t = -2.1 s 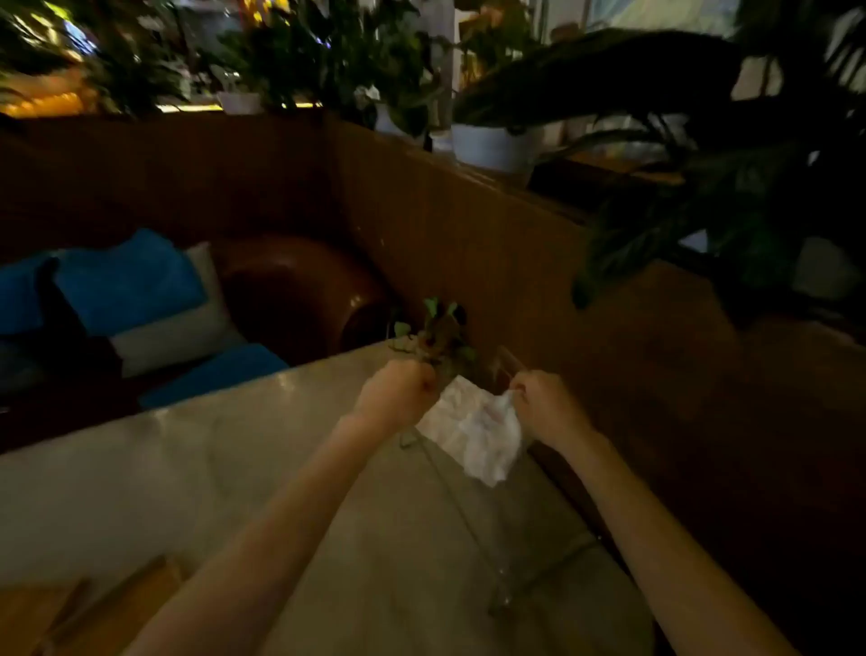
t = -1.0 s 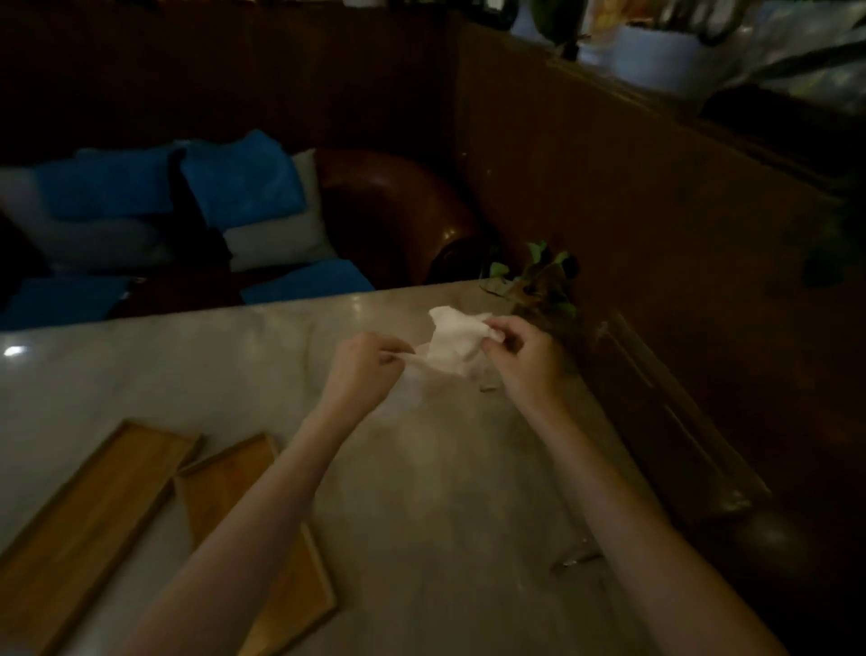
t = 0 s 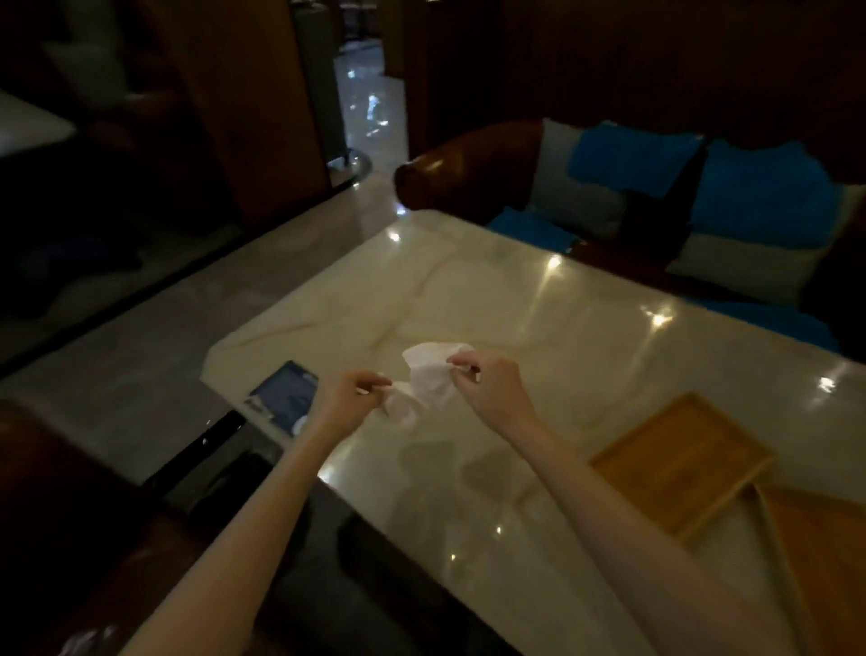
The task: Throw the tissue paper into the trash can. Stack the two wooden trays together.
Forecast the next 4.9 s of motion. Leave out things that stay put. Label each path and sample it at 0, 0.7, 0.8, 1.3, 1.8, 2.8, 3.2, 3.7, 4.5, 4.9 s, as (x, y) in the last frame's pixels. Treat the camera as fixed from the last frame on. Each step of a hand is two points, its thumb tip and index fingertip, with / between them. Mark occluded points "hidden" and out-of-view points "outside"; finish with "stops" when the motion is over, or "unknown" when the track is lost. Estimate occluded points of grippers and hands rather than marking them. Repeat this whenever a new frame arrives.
white tissue paper: (424, 375) (176, 436) (184, 442) (227, 480) (217, 472) hidden hidden hidden hidden hidden
rectangular wooden tray: (681, 467) (681, 467) (681, 467) (681, 467) (681, 467) (681, 467) (681, 467) (681, 467) (785, 497) (864, 606)
left hand: (381, 391)/(387, 383) (149, 444)/(154, 440) (154, 450)/(159, 444) (207, 487)/(213, 483) (207, 477)/(213, 477) (366, 376)/(363, 376) (560, 419)/(548, 406) (616, 472)/(608, 455) (746, 538)/(741, 552) outside
right hand: (458, 375)/(449, 364) (192, 424)/(186, 424) (200, 434)/(196, 434) (240, 480)/(240, 480) (222, 466)/(225, 470) (421, 396)/(430, 393) (650, 498)/(666, 493) (685, 540)/(709, 546) outside/(858, 555) outside

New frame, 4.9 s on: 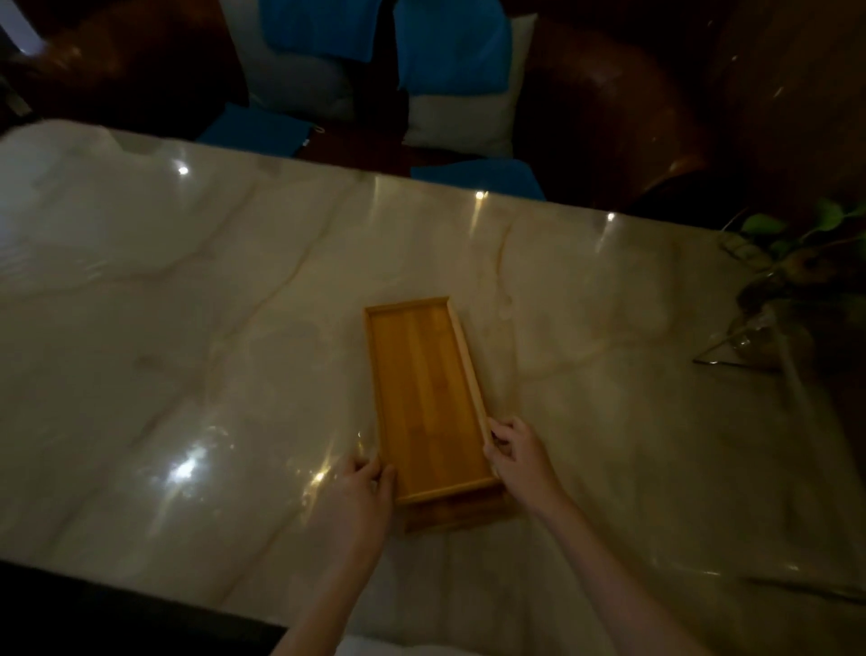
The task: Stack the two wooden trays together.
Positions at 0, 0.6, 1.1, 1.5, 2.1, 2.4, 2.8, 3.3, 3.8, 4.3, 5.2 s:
rectangular wooden tray: (428, 399) (432, 405) (413, 390) (411, 374) (409, 376) (406, 386) (406, 391) stops
rectangular wooden tray: (453, 511) (455, 514) (405, 499) (388, 481) (386, 483) (386, 490) (403, 401) stops
left hand: (391, 470)/(391, 482) (400, 475)/(407, 465) (360, 446)/(377, 443) (348, 418)/(356, 414) (340, 501)/(347, 452) (336, 490)/(344, 472) (337, 484)/(335, 476) (332, 489)/(331, 486) (353, 343)/(360, 348) (361, 331)/(388, 337) (353, 410)/(353, 417)
right hand: (484, 443)/(480, 422) (488, 455)/(480, 453) (458, 455)/(454, 466) (446, 447)/(451, 440) (437, 502)/(438, 477) (440, 501)/(440, 492) (440, 502)/(442, 504) (445, 503)/(443, 505) (462, 359)/(450, 361) (459, 332)/(462, 329) (448, 425)/(454, 422)

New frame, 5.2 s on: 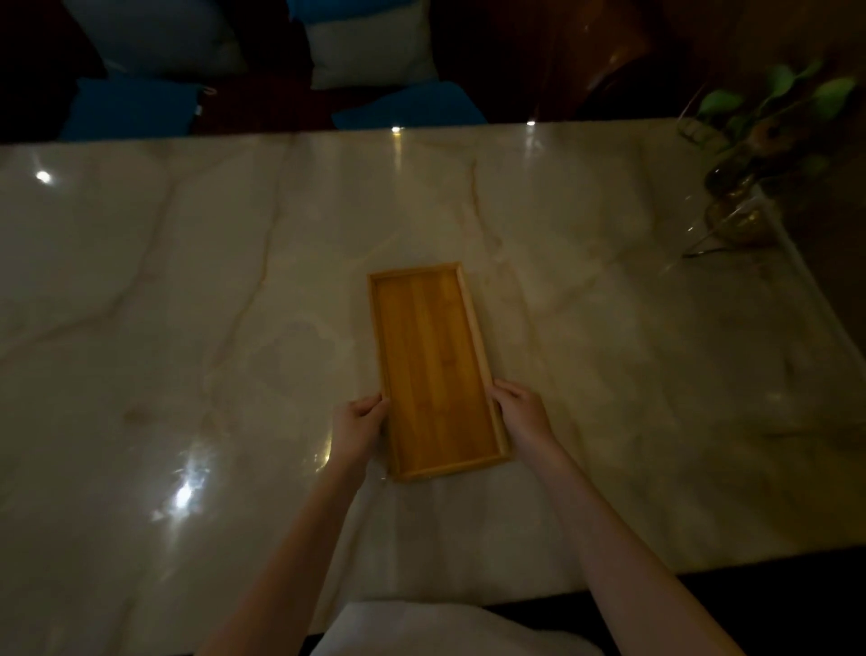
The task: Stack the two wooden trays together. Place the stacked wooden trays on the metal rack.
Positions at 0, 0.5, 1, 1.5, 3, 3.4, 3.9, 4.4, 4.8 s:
rectangular wooden tray: (434, 371) (479, 350) (778, 257) outside outside outside outside outside outside
rectangular wooden tray: (436, 377) (480, 359) (776, 269) outside outside outside outside outside outside
metal wire rack with clear top: (798, 318) (798, 318) (798, 318) (798, 318) (828, 310) (828, 310) (838, 312) (858, 316) outside
left hand: (391, 403)/(398, 411) (436, 369)/(436, 366) (724, 273)/(707, 269) outside outside outside outside outside outside
right hand: (487, 388)/(488, 382) (530, 369)/(522, 362) (859, 267)/(837, 253) outside outside outside outside outside outside

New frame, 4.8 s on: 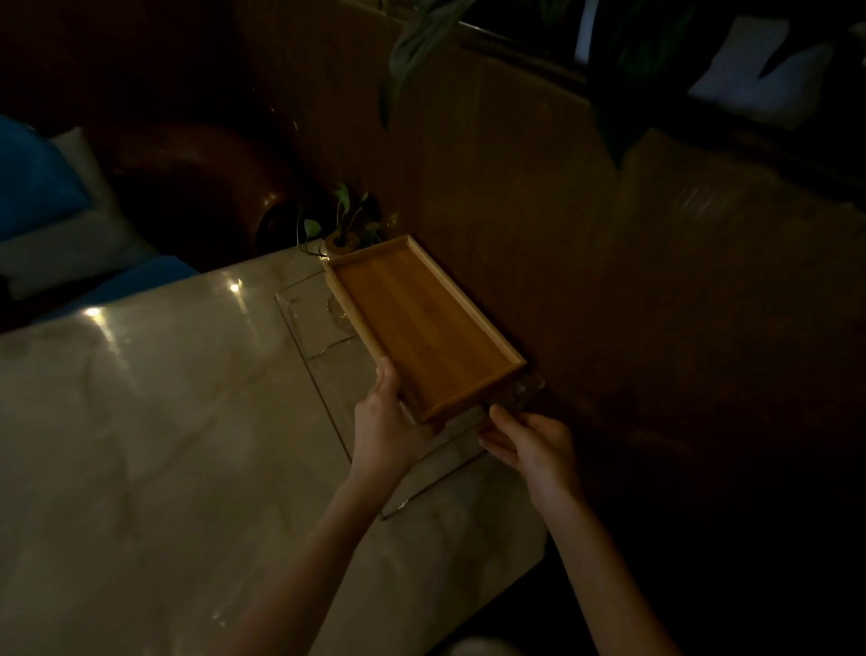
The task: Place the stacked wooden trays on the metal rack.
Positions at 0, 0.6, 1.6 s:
left hand: (447, 419)/(393, 341) (440, 430)/(390, 343) (423, 426)/(400, 373)
right hand: (491, 411)/(490, 415) (493, 407)/(504, 423) (400, 405)/(410, 402)

